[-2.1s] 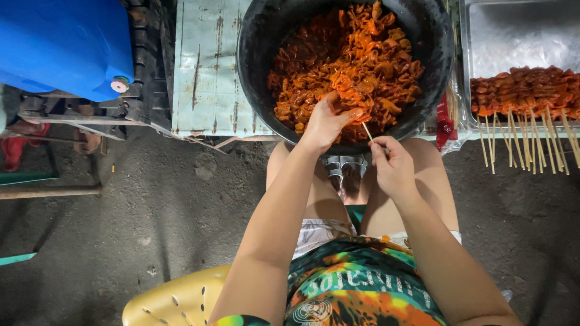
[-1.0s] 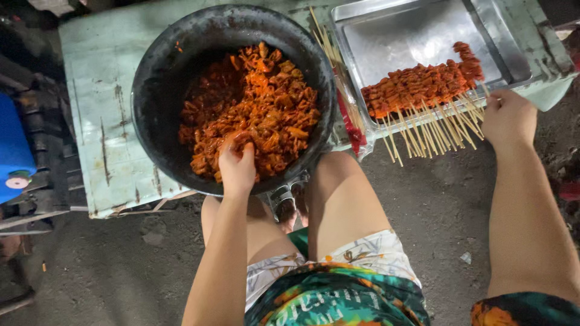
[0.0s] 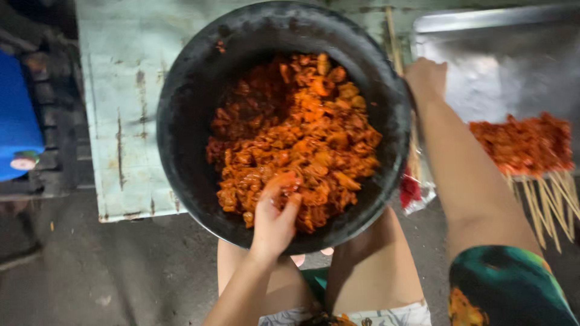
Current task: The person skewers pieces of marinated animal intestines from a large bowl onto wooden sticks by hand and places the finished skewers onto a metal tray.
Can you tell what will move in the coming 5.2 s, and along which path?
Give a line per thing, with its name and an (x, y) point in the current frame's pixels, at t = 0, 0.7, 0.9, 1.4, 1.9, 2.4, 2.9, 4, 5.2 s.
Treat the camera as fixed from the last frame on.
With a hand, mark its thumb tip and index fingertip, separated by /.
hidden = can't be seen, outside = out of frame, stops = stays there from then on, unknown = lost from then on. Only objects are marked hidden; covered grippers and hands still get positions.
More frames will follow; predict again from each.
wooden skewer: hidden (436, 94) (352, 123) (309, 131) (308, 142) (299, 158) (301, 154) (303, 156) (276, 141)
marinated intestine piece: hidden hidden hidden hidden (249, 124) (247, 136) (248, 138) (257, 137) (278, 141)
left hand: (297, 194)/(295, 180) (282, 191)/(285, 179) (247, 148)/(246, 136) (241, 105)/(243, 103) (250, 138)/(254, 125) (243, 141)/(249, 126) (238, 133)/(240, 124) (251, 135)/(251, 128) (257, 137)/(261, 127)
right hand: (406, 75)/(410, 76) (455, 54)/(442, 54) (353, 154)/(345, 140) (326, 173)/(312, 149) (331, 164)/(322, 147) (327, 173)/(317, 159) (330, 169)/(323, 156) (325, 167)/(316, 157) (308, 167)/(304, 160)

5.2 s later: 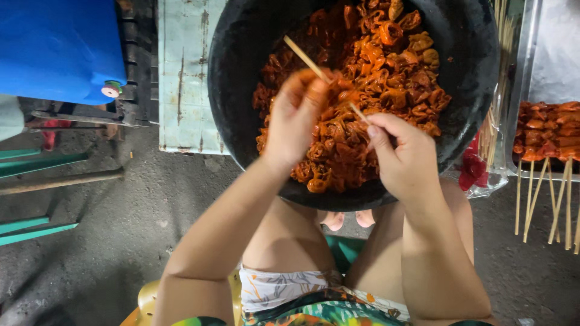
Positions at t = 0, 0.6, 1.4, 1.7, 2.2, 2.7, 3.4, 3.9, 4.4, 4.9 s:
wooden skewer: (340, 92) (391, 76) (365, 98) (367, 101) (364, 101) (368, 100) (363, 101) (387, 80) (380, 88) (370, 97)
marinated intestine piece: (343, 92) (393, 79) (369, 100) (368, 101) (365, 101) (372, 102) (363, 100) (393, 87) (387, 93) (376, 102)
marinated intestine piece: hidden hidden (310, 58) (314, 63) (310, 58) (304, 53) (321, 63) (381, 73) (374, 81) (364, 92)
left hand: (319, 85)/(325, 74) (324, 63)/(325, 56) (296, 49)/(304, 47) (312, 64)/(319, 56) (298, 50)/(307, 44) (299, 52)/(297, 32) (327, 66)/(331, 55) (309, 77)/(314, 68) (306, 57)/(309, 43) (302, 56)/(312, 46)
right hand: (372, 128)/(368, 120) (417, 120)/(416, 111) (404, 134)/(399, 119) (402, 134)/(398, 120) (402, 134)/(396, 120) (407, 134)/(401, 121) (393, 132)/(388, 119) (417, 123)/(415, 109) (415, 128)/(411, 113) (410, 133)/(405, 119)

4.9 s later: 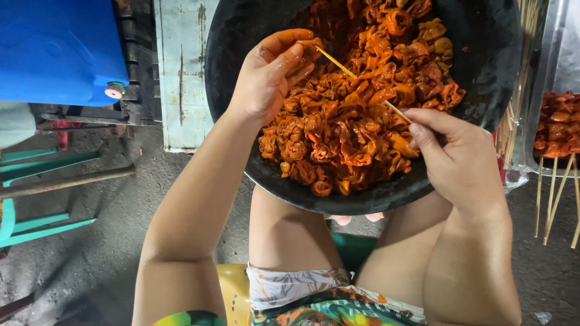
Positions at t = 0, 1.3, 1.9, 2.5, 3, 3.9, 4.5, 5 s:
wooden skewer: (371, 89) (366, 91) (360, 87) (360, 82) (400, 56) (386, 78) stops
marinated intestine piece: (377, 93) (372, 95) (367, 93) (367, 88) (409, 68) (393, 85) stops
marinated intestine piece: (363, 83) (358, 85) (356, 83) (356, 75) (398, 52) (381, 71) stops
marinated intestine piece: (309, 48) (314, 51) (341, 67) (341, 57) (387, 34) (368, 58) stops
left hand: (297, 47)/(308, 35) (293, 45)/(295, 38) (326, 64)/(338, 52) (344, 71)/(347, 43) (327, 49)/(326, 29) (306, 32)/(311, 20) (292, 74)/(292, 68) (307, 50)/(309, 41)
right hand: (413, 126)/(409, 112) (408, 127)/(405, 112) (399, 130)/(393, 115) (398, 124)/(394, 110) (433, 113)/(432, 97) (422, 118)/(418, 102) stops

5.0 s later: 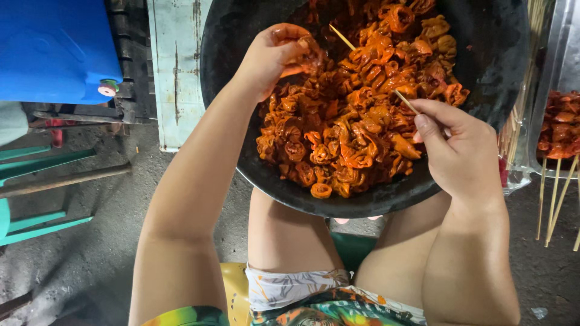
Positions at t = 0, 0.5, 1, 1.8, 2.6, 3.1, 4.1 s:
wooden skewer: (382, 77) (380, 80) (379, 81) (376, 85) (371, 83) (376, 75) (367, 87)
marinated intestine piece: (390, 83) (387, 87) (385, 87) (382, 90) (378, 90) (384, 84) (375, 93)
marinated intestine piece: (378, 71) (375, 75) (373, 75) (370, 79) (367, 77) (373, 71) (364, 82)
marinated intestine piece: (364, 58) (361, 62) (359, 63) (356, 67) (356, 64) (361, 57) (353, 69)
marinated intestine piece: (309, 56) (309, 31) (304, 34) (310, 34) (333, 47) (344, 40) (334, 50)
left hand: (304, 46)/(306, 37) (305, 42)/(301, 13) (304, 35)/(300, 17) (299, 30)/(299, 14) (325, 44)/(330, 33) (318, 49)/(325, 33) (325, 41)/(330, 31)
right hand: (418, 118)/(414, 102) (417, 121)/(412, 104) (416, 120)/(411, 103) (416, 123)/(410, 107) (404, 123)/(401, 108) (412, 119)/(408, 103) (407, 127)/(403, 113)

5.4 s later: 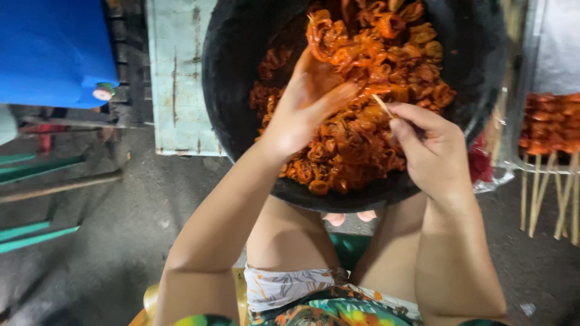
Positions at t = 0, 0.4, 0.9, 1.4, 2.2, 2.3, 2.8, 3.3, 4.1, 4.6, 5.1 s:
wooden skewer: (359, 74) (511, 85) outside hidden hidden hidden hidden hidden hidden hidden hidden
wooden skewer: hidden hidden hidden hidden hidden (542, 110) (351, 223) (357, 68) (396, 85) (443, 71) (393, 97)
marinated intestine piece: (368, 86) (516, 99) outside hidden hidden hidden hidden hidden hidden hidden hidden
marinated intestine piece: (358, 72) (511, 77) outside hidden hidden hidden hidden hidden hidden hidden hidden
marinated intestine piece: (346, 55) (506, 54) outside hidden hidden hidden hidden hidden hidden hidden hidden
marinated intestine piece: (326, 34) (498, 27) outside hidden hidden hidden hidden hidden hidden hidden hidden
marinated intestine piece: hidden hidden hidden hidden (285, 57) (288, 58) (289, 59) (292, 74) (289, 62) hidden hidden
left hand: (343, 90)/(332, 50) (311, 142)/(307, 117) (314, 141)/(309, 119) (317, 142)/(312, 120) (270, 70)/(275, 61) (270, 61)/(273, 52) (289, 58)/(289, 51) (292, 73)/(293, 59) (289, 75)/(290, 70) (321, 53)/(329, 37) (305, 50)/(318, 46)
right hand: (392, 120)/(389, 106) (532, 155)/(529, 151) (555, 187)/(568, 184) (549, 49)/(537, 40) (556, 37)/(562, 32) (552, 81)/(557, 77) (364, 270)/(355, 281) (376, 135)/(367, 116) (406, 135)/(399, 125) (440, 128)/(436, 112) (415, 138)/(413, 118)

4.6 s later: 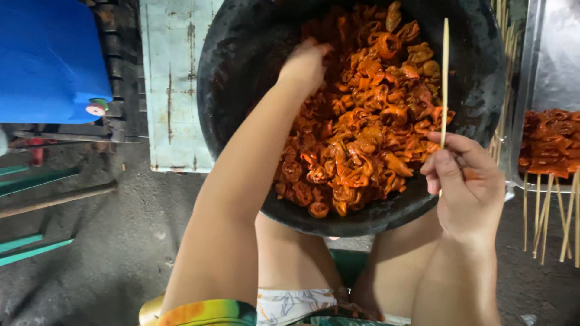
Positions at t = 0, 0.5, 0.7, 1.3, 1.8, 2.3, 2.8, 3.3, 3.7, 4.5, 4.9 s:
wooden skewer: (445, 95) (393, 118) (374, 132) (360, 142) (362, 146) (361, 148) (361, 144) (360, 143) (359, 142) (362, 138) (361, 138)
marinated intestine piece: hidden (309, 72) (307, 88) (310, 101) (311, 109) (312, 108) (308, 102) (306, 105) (303, 104) (309, 101) (307, 100)
left hand: (319, 66)/(327, 50) (303, 65)/(316, 61) (298, 82)/(313, 67) (303, 101)/(302, 88) (310, 109)/(308, 97) (305, 107)/(306, 95) (292, 99)/(293, 87) (299, 104)/(297, 86) (306, 101)/(303, 91) (301, 105)/(306, 87) (307, 103)/(311, 94)
right hand: (441, 153)/(437, 136) (415, 162)/(413, 140) (404, 167)/(398, 148) (390, 172)/(385, 152) (385, 170)/(380, 153) (385, 172)/(377, 156) (386, 169)/(381, 151) stops

